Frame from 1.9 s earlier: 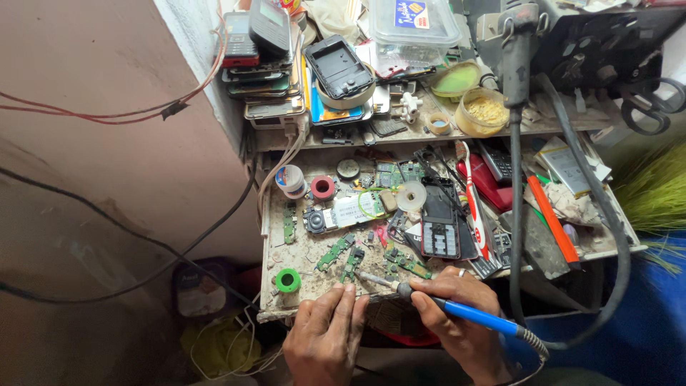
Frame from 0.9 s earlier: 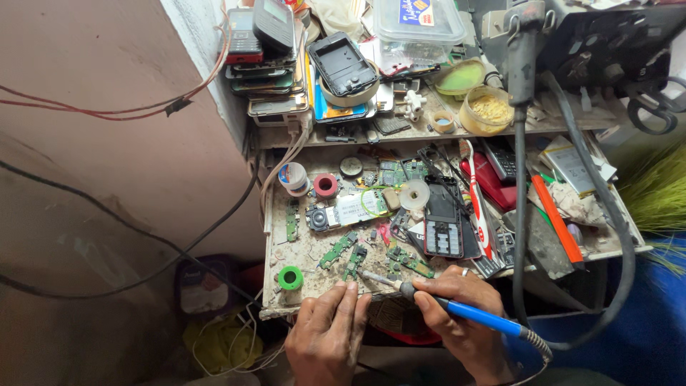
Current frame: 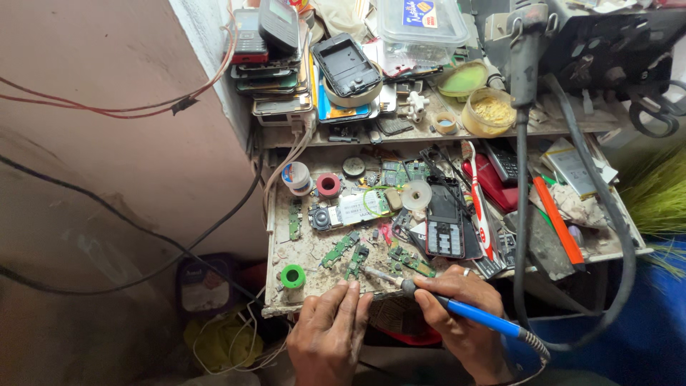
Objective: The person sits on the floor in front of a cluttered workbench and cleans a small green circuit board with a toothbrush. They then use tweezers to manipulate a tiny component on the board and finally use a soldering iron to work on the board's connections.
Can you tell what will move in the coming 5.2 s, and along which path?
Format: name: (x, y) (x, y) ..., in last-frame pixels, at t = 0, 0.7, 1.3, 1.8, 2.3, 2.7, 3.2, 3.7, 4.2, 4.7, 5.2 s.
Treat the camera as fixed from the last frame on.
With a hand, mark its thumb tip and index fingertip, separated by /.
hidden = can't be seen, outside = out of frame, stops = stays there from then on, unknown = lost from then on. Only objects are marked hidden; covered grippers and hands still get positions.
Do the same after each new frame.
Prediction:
blue-handled soldering iron: (446, 303) (446, 306) (446, 306) (453, 305) (441, 339) (439, 348) (437, 349) (437, 345) (450, 303) (444, 304) (442, 302)
right hand: (417, 293)/(421, 278) (419, 293)/(420, 279) (418, 294)/(420, 279) (425, 292)/(427, 281) (429, 337)/(435, 313) (432, 355)/(437, 326) (431, 356)/(436, 327) (433, 342)/(434, 319) (429, 293)/(423, 279) (425, 293)/(420, 277) (422, 292)/(420, 276)

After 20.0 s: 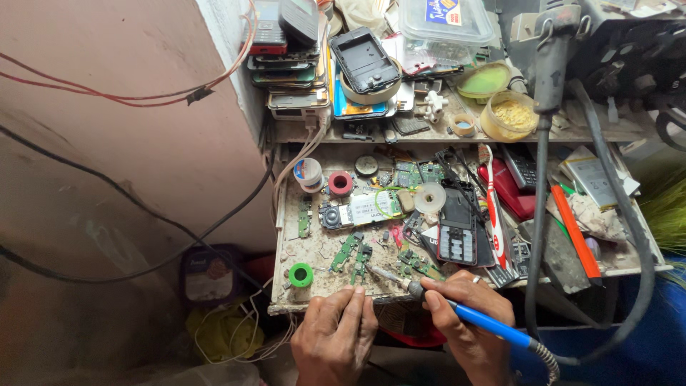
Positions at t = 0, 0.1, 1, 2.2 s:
blue-handled soldering iron: (451, 308) (450, 308) (451, 308) (441, 375)
right hand: (429, 294)/(427, 278) (429, 294)/(427, 278) (431, 293)/(428, 278) (418, 367)/(424, 354)

